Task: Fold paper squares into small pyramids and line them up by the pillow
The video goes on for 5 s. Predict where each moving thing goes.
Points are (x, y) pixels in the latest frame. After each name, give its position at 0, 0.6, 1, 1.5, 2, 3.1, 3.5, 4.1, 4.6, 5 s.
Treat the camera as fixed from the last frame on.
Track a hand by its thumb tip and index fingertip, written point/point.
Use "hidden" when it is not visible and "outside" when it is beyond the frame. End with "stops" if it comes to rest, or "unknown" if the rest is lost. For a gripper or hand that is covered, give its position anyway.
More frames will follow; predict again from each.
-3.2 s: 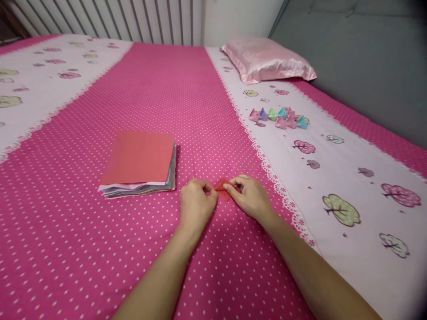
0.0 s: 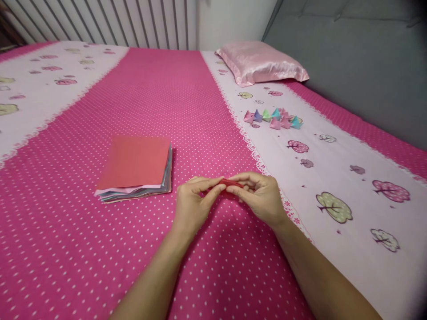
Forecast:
small folded red paper: (230, 183) (228, 183) (228, 182) (232, 193) (233, 178) (229, 185) (225, 187) (225, 187) (227, 187) (230, 192)
left hand: (224, 186)/(225, 180) (223, 185)/(225, 180) (224, 185)/(225, 181) (232, 196)/(227, 197) (233, 189)/(229, 191) (231, 191)/(230, 189) (226, 188)/(227, 187) (226, 190)/(226, 192) (223, 196)/(225, 197) (221, 199)/(221, 205)
right hand: (228, 189)/(228, 182) (233, 184)/(233, 178) (237, 182)/(233, 179) (233, 182)/(230, 178) (235, 183)/(234, 186) (229, 193)/(226, 189) (233, 194)/(224, 186) (226, 191)/(225, 190) (227, 194)/(227, 197) (230, 197)/(232, 200)

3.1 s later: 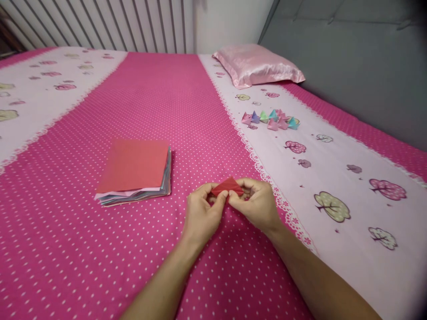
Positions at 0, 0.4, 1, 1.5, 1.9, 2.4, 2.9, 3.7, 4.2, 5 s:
small folded red paper: (228, 187) (224, 188) (224, 188) (226, 189) (229, 193) (232, 183) (224, 190) (220, 196) (218, 193) (216, 191)
left hand: (229, 192)/(229, 190) (225, 190)/(226, 188) (225, 192)/(225, 194) (222, 197)/(224, 198) (220, 201)/(220, 207) (230, 195)/(226, 179) (224, 194)/(223, 185) (214, 202)/(217, 200) (214, 199)/(220, 200) (208, 195)/(208, 202)
right hand: (228, 194)/(225, 191) (232, 195)/(222, 188) (225, 192)/(224, 191) (226, 195)/(226, 199) (229, 198)/(231, 201) (232, 187)/(230, 185) (234, 186)/(227, 184) (227, 201)/(220, 195) (225, 198)/(217, 196) (221, 191)/(224, 197)

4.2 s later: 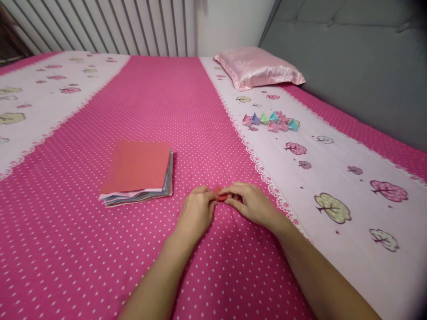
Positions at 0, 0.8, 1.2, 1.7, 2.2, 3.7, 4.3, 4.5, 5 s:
left hand: (215, 200)/(222, 200) (209, 196)/(209, 203) (208, 195)/(207, 203) (208, 196)/(206, 203) (206, 195)/(213, 189) (213, 195)/(215, 196) (213, 196)/(212, 189) (215, 194)/(217, 192) (223, 192)/(223, 194)
right hand: (227, 199)/(218, 197) (222, 192)/(225, 198) (221, 191)/(224, 194) (221, 192)/(224, 193) (220, 192)/(221, 190) (230, 195)/(227, 192) (224, 195)/(224, 196) (226, 189)/(224, 189) (223, 193)/(220, 184)

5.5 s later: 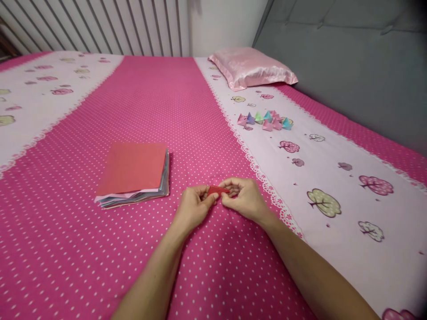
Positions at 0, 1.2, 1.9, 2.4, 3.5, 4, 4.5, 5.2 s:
small folded red paper: (216, 190) (216, 192) (217, 192) (220, 195) (226, 188) (224, 189) (219, 188) (222, 190)
left hand: (221, 194)/(222, 197) (220, 198)/(223, 196) (221, 199)/(221, 204) (221, 206)/(223, 209) (226, 196)/(224, 189) (221, 194)/(223, 188) (219, 192)/(219, 181) (221, 192)/(220, 190)
right hand: (222, 197)/(217, 191) (218, 193)/(221, 196) (220, 195)/(220, 198) (222, 199)/(224, 199) (225, 192)/(228, 192) (223, 198)/(223, 188) stops

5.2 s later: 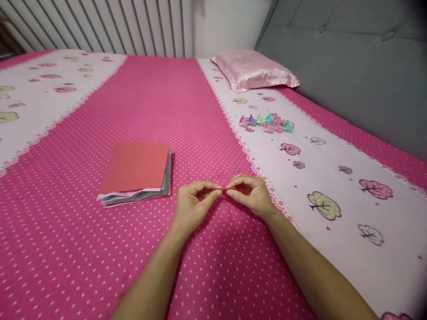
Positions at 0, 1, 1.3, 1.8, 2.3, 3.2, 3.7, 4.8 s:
left hand: (223, 192)/(222, 190) (227, 197)/(226, 184) (226, 194)/(228, 178) (225, 194)/(227, 178) (223, 193)/(223, 177) (223, 195)/(227, 182) (222, 196)/(227, 183) (221, 193)/(218, 179)
right hand: (227, 192)/(227, 190) (229, 188)/(229, 185) (228, 186)/(225, 180) (226, 189)/(216, 180) (224, 187)/(224, 177) (223, 192)/(224, 186) (223, 192)/(223, 187) (226, 194)/(220, 190)

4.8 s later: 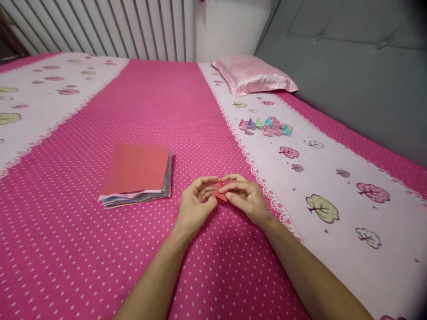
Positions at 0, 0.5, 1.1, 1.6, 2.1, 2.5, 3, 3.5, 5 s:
left hand: (221, 196)/(218, 181) (231, 199)/(225, 190) (231, 200)/(220, 200) (230, 199)/(219, 198) (222, 191)/(222, 198) (220, 192)/(219, 190) (216, 196)/(219, 193) (215, 197)/(220, 197) (216, 199)/(220, 202)
right hand: (225, 196)/(220, 192) (223, 193)/(229, 180) (220, 198)/(220, 191) (223, 194)/(223, 188) (223, 190)/(221, 187) (221, 194)/(220, 188) (222, 196)/(219, 193) (222, 196)/(220, 195) (225, 199)/(223, 200)

